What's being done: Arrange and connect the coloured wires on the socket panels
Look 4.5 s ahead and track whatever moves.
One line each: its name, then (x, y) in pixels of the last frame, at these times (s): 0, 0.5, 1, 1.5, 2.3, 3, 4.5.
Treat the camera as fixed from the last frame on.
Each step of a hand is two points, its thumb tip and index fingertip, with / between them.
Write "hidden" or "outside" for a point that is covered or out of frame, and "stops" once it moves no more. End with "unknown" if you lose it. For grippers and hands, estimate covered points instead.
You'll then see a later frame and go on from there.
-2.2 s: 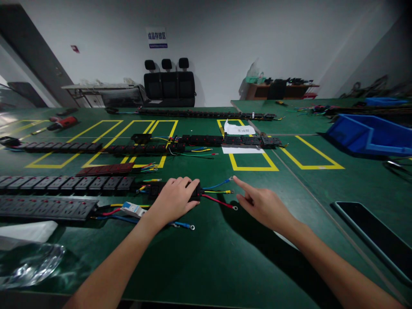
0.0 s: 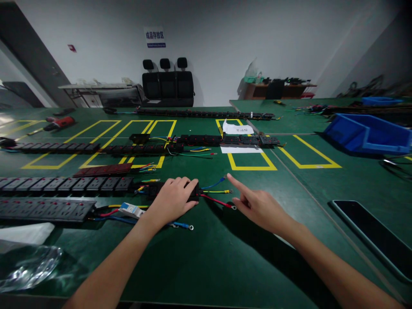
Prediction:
black socket module with blue, yellow and red wires: (175, 191) (179, 190) (187, 194) (178, 182) stops
left hand: (196, 201)/(197, 182) (197, 204)/(203, 182) (204, 212)/(217, 192) (195, 191)/(197, 168) stops
right hand: (236, 200)/(227, 175) (244, 187)/(238, 169) (252, 180)/(238, 167) (244, 182)/(244, 170) (226, 202)/(230, 214) (242, 184)/(239, 166) (245, 181)/(238, 169)

